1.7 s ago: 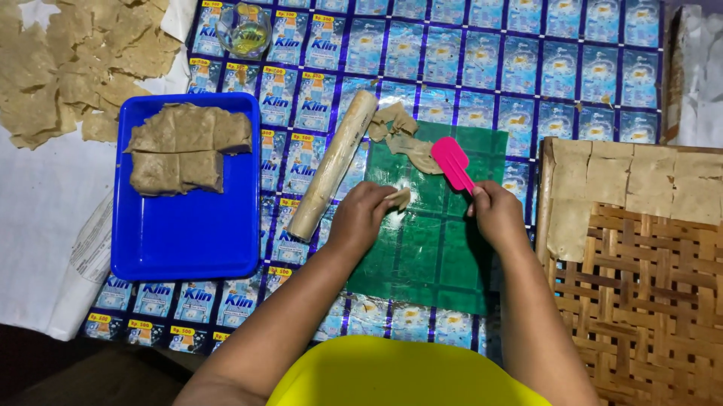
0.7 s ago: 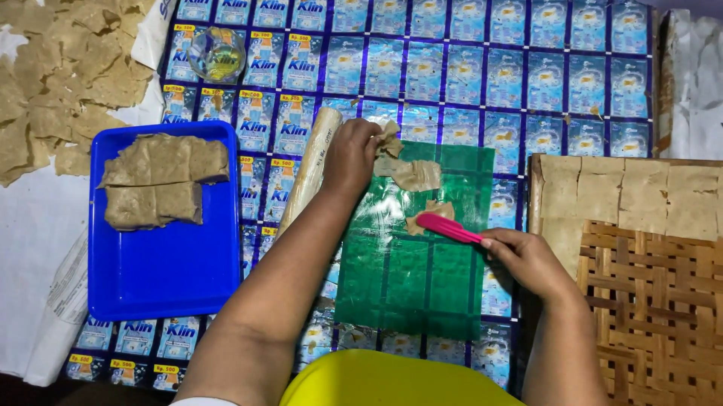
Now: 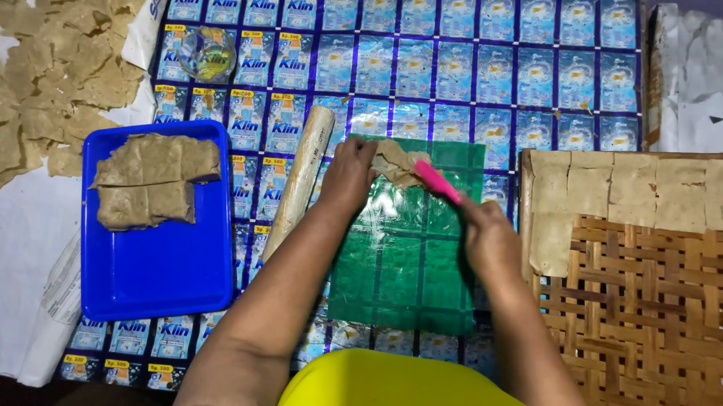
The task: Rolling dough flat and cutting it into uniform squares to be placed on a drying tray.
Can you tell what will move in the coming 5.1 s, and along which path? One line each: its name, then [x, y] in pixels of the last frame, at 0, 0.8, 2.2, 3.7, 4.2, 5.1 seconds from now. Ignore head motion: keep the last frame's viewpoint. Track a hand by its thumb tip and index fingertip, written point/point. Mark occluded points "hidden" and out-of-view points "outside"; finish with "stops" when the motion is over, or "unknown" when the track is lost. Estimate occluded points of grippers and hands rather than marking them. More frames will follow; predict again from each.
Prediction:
pink spatula: [443, 186] [456, 216] [406, 288] stops
plastic-wrapped rolling pin: [298, 184] [298, 184] [399, 171] [392, 205] [404, 169] [389, 209]
thin sheet of tan dough: [398, 165] [406, 169] [397, 186] stops
left hand: [377, 173]/[375, 144] [396, 194]/[416, 180] [374, 152]/[368, 126] [373, 204]/[366, 173] [370, 135]/[364, 101] [367, 212]/[363, 181]
right hand: [471, 220]/[453, 199] [479, 256]/[472, 232] [434, 149]/[451, 119] [422, 222]/[451, 185] [437, 140]/[457, 109] [421, 228]/[443, 192]

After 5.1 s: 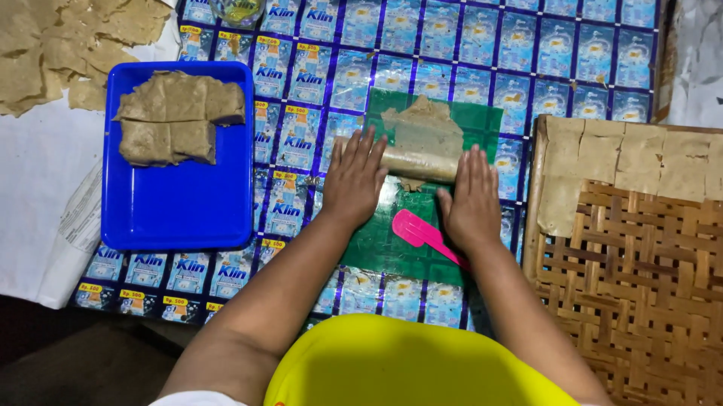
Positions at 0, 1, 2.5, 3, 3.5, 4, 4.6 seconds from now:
plastic-wrapped rolling pin: [413, 164] [415, 162] [420, 143] [403, 186] [417, 134] [421, 118] [407, 157]
left hand: [387, 170]/[384, 138] [389, 171]/[378, 140] [395, 119]/[391, 88] [373, 214]/[369, 180] [398, 96]/[386, 65] [390, 71]/[379, 25] [378, 163]/[375, 133]
right hand: [439, 190]/[465, 154] [432, 200]/[465, 159] [450, 134]/[477, 98] [430, 223]/[451, 188] [444, 114]/[467, 87] [452, 71]/[483, 34] [429, 175]/[456, 139]

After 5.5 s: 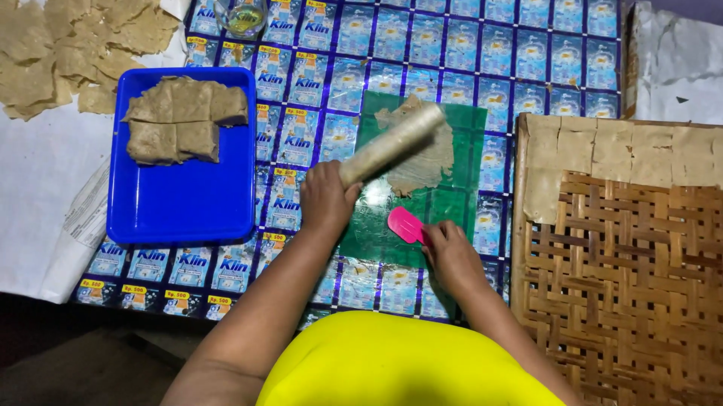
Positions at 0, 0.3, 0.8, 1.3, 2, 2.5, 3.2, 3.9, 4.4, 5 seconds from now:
pink spatula: [416, 231] [428, 220] [429, 213] [431, 207] [433, 182] [437, 156] [485, 176] [470, 184] [434, 179] [424, 211]
plastic-wrapped rolling pin: [382, 151] [341, 145] [337, 146] [333, 156] stops
left hand: [361, 191]/[339, 168] [339, 180]/[318, 172] [345, 185]/[320, 153] [406, 232]/[414, 200] [404, 232]/[412, 202] [404, 231]/[411, 203] [404, 226]/[412, 202] [404, 224]/[411, 198] [404, 224]/[411, 198] [406, 224]/[397, 186]
right hand: [422, 252]/[423, 229] [427, 240]/[438, 235] [428, 215]/[437, 218] [432, 211]/[440, 213] [433, 189]/[441, 190] [438, 162]/[445, 165] [487, 188]/[490, 185] [471, 194]/[471, 194] [438, 189]/[438, 189] [438, 228]/[438, 223]

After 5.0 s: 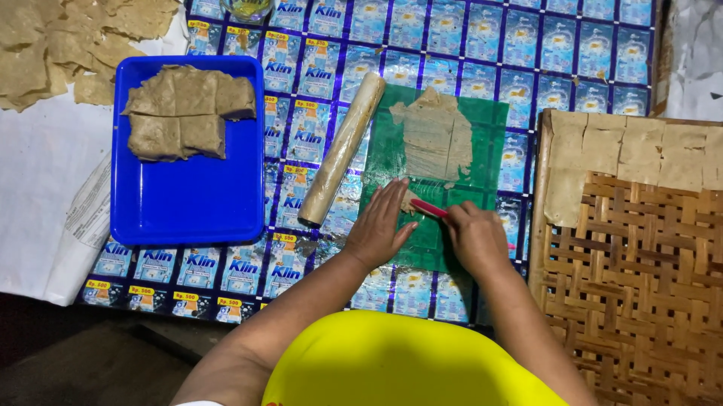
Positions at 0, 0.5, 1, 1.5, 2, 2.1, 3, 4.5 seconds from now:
pink spatula: [438, 213] [451, 195] [419, 200] [417, 190] [417, 174] [418, 171] [459, 132] [457, 113]
small dough offcut: [408, 201] [418, 211] [400, 209] hidden hidden hidden [412, 209] [412, 209]
left hand: [417, 222]/[407, 183] [415, 224]/[414, 212] [391, 210]/[404, 194] [391, 213]/[402, 195] [382, 214]/[397, 199] stops
right hand: [449, 225]/[449, 220] [447, 197]/[458, 191] [417, 201]/[429, 195] [415, 190]/[425, 186] [418, 174]/[429, 165] [417, 170]/[429, 163] [457, 133]/[468, 130] [452, 118]/[455, 120]

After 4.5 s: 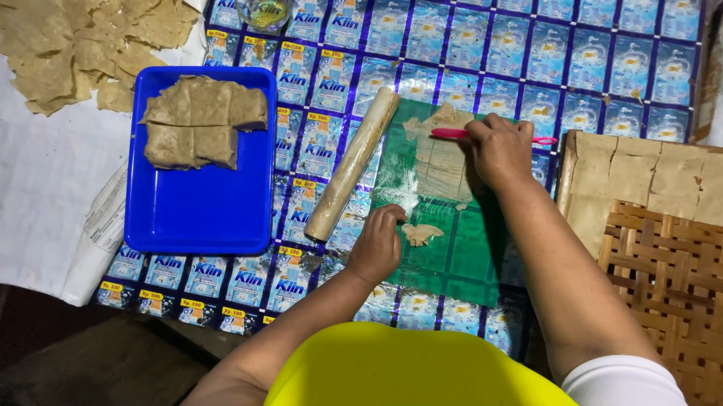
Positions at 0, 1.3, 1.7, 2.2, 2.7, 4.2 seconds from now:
pink spatula: [474, 135] [506, 160] [523, 143] [452, 107] [502, 142] [496, 186]
thin sheet of tan dough: [444, 160] [444, 160] [444, 160] [444, 160] [454, 160] [438, 181]
crumpled strip of dough trimmings: hidden [473, 153] [468, 124] [429, 128] [419, 122] [419, 122]
left hand: [389, 228]/[405, 222] [389, 227]/[404, 220] [388, 225]/[404, 219] [387, 225]/[403, 217] [439, 175]/[446, 154] [414, 170]/[419, 172]
right hand: [469, 139]/[471, 141] [501, 164]/[490, 155] [522, 145]/[530, 145] [463, 117]/[458, 110] [505, 149]/[513, 153] [501, 208]/[510, 195]

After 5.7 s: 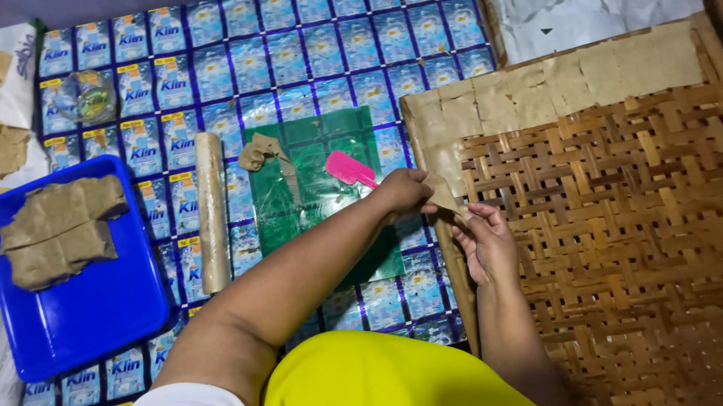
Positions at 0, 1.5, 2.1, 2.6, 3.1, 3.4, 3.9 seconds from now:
pink spatula: [359, 175] [359, 175] [359, 175] [359, 175] [370, 177] [362, 176] [324, 204]
thin sheet of tan dough: [445, 196] [495, 162] [489, 163] [486, 169] stops
small dough offcut: [323, 248] [323, 248] [323, 248] [323, 248] [323, 248] [323, 248] [335, 191]
left hand: [428, 189]/[429, 176] [482, 138]/[482, 132] [480, 138]/[474, 140] [414, 195]/[425, 189] [264, 234]/[265, 219] [247, 246]/[246, 227] [245, 196]/[245, 168]
right hand: [467, 215]/[474, 206] [502, 186]/[522, 179] [499, 192]/[512, 183] [453, 207]/[453, 199] [387, 210]/[385, 192] [383, 200]/[373, 184] [337, 208]/[337, 203]

